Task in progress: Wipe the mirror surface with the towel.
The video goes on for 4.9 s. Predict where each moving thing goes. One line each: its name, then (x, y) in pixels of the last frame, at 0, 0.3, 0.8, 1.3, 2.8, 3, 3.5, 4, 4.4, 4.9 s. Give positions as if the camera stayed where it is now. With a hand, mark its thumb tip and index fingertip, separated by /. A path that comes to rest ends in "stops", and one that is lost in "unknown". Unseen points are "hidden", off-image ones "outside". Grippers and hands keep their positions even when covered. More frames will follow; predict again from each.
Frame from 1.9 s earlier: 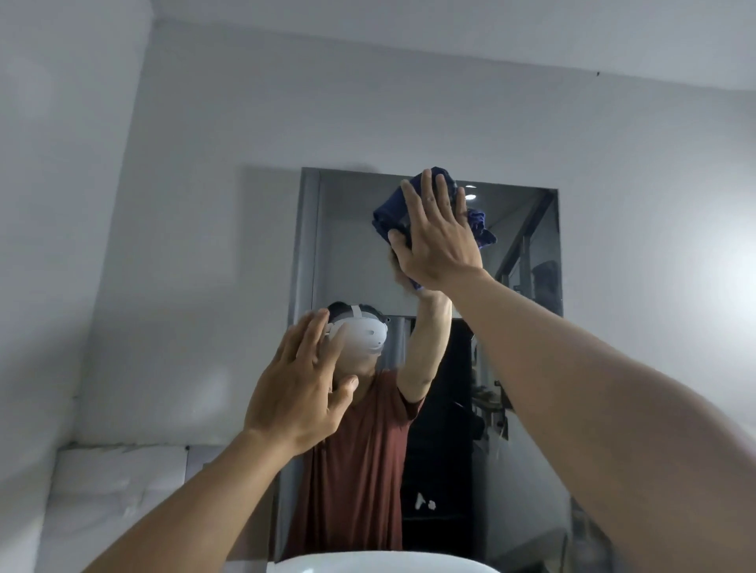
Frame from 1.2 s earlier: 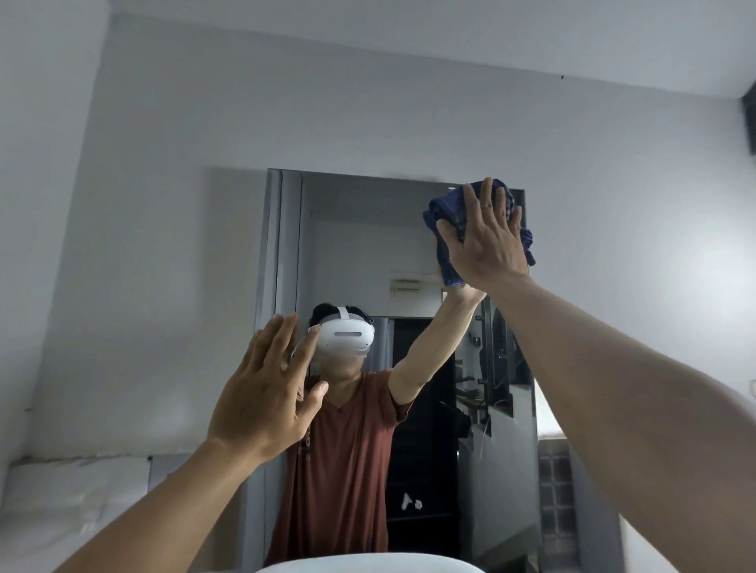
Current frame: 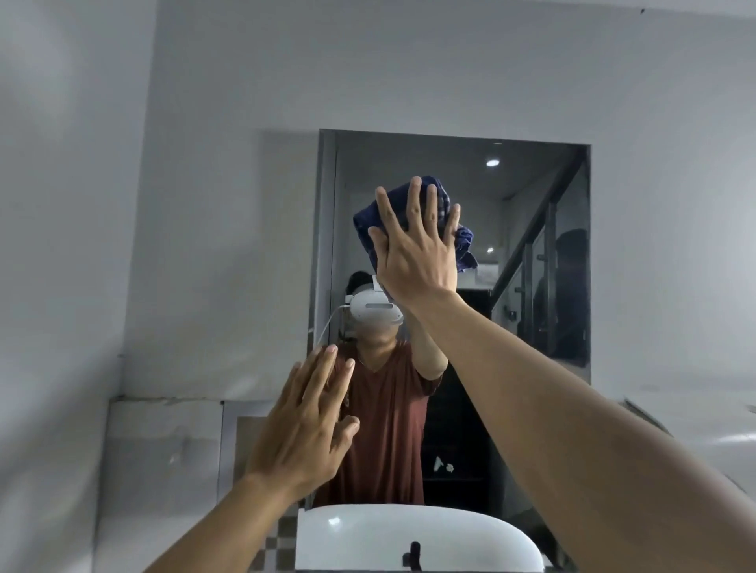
dark blue plaid towel: (410, 225) (369, 239) (380, 295) (450, 296) (489, 340) (441, 335) (350, 359) (401, 399) (484, 362) (550, 373)
left hand: (354, 417)/(342, 358) (355, 426)/(345, 369) (356, 439)/(344, 377) (353, 440)/(344, 381) (367, 291)/(366, 248) (358, 273)/(364, 235) (359, 274)/(365, 231) (349, 321)/(345, 279) (367, 384)/(363, 314) (368, 387)/(363, 315)
right hand: (377, 228)/(385, 190) (333, 255)/(324, 219) (351, 323)/(332, 287) (416, 317)/(419, 276) (450, 337)/(477, 302) (404, 346)/(425, 304) (321, 383)/(316, 338) (371, 424)/(366, 377) (451, 378)/(459, 332) (523, 366)/(539, 327)

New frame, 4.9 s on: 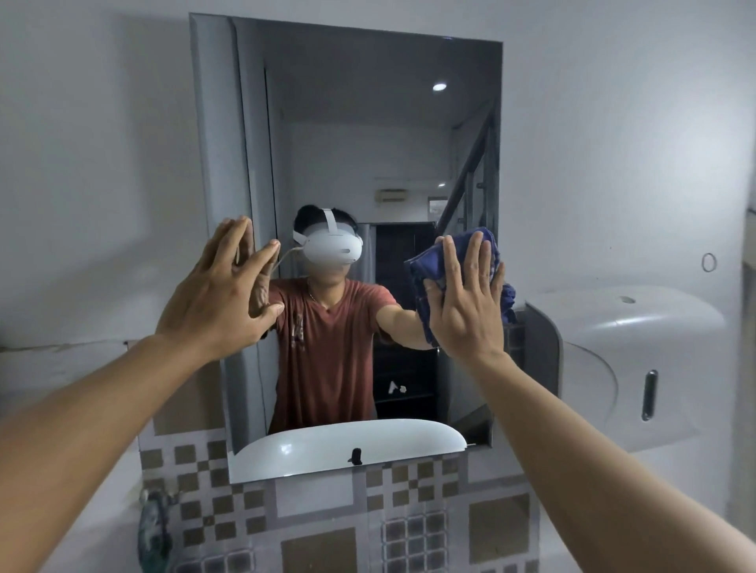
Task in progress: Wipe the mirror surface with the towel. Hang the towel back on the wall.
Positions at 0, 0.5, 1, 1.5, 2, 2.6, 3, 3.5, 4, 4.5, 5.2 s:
dark blue plaid towel: (459, 284) (451, 345) (370, 334) (274, 358) (332, 377) (438, 360) (457, 404) (428, 428) (350, 404) (282, 435) (244, 570)
left hand: (282, 312)/(270, 239) (279, 311)/(272, 238) (280, 278)/(274, 220) (268, 271)/(269, 218) (273, 304)/(266, 256) (298, 352)/(288, 297) (296, 353)/(287, 296) (285, 342)/(276, 289) (269, 323)/(265, 274) (269, 323)/(263, 276) (208, 380)/(223, 339)
right hand: (435, 279)/(451, 241) (427, 343)/(451, 305) (333, 350)/(350, 305) (250, 389)/(234, 348) (301, 411)/(295, 366) (411, 375)/(424, 331) (432, 407)/(453, 367) (401, 443)/(419, 398) (318, 432)/(326, 385) (263, 470)/(237, 435) (236, 526)/(222, 509)

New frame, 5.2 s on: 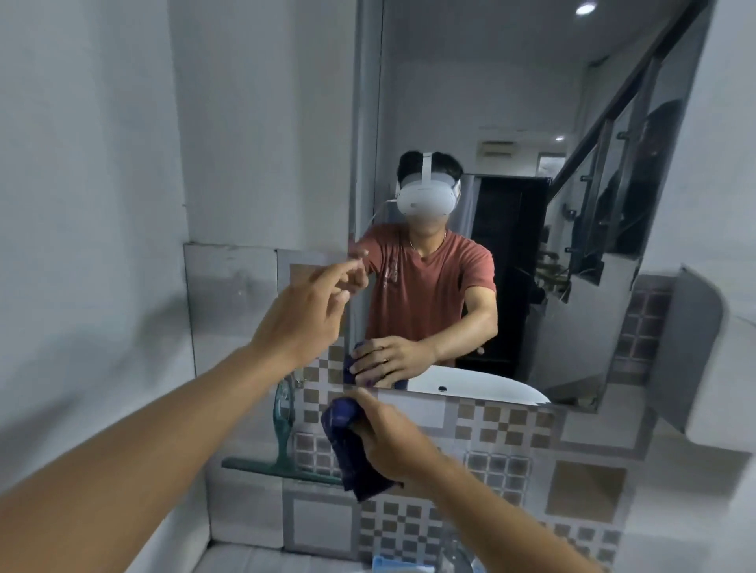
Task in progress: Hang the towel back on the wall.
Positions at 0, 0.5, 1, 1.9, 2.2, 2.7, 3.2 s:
dark blue plaid towel: (356, 448) (301, 413) (261, 349) (229, 282) (224, 290) (233, 293) (234, 292)
left hand: (343, 289)/(357, 256) (294, 350)/(294, 359) (254, 294)/(259, 288) (199, 244)/(225, 242) (194, 257)/(224, 258) (218, 274)/(229, 250) (213, 277)/(222, 245)
right hand: (351, 414)/(340, 398) (327, 398)/(304, 358) (291, 309)/(281, 292) (260, 250)/(253, 245) (252, 258)/(253, 266) (240, 279)/(235, 252) (234, 278)/(235, 248)

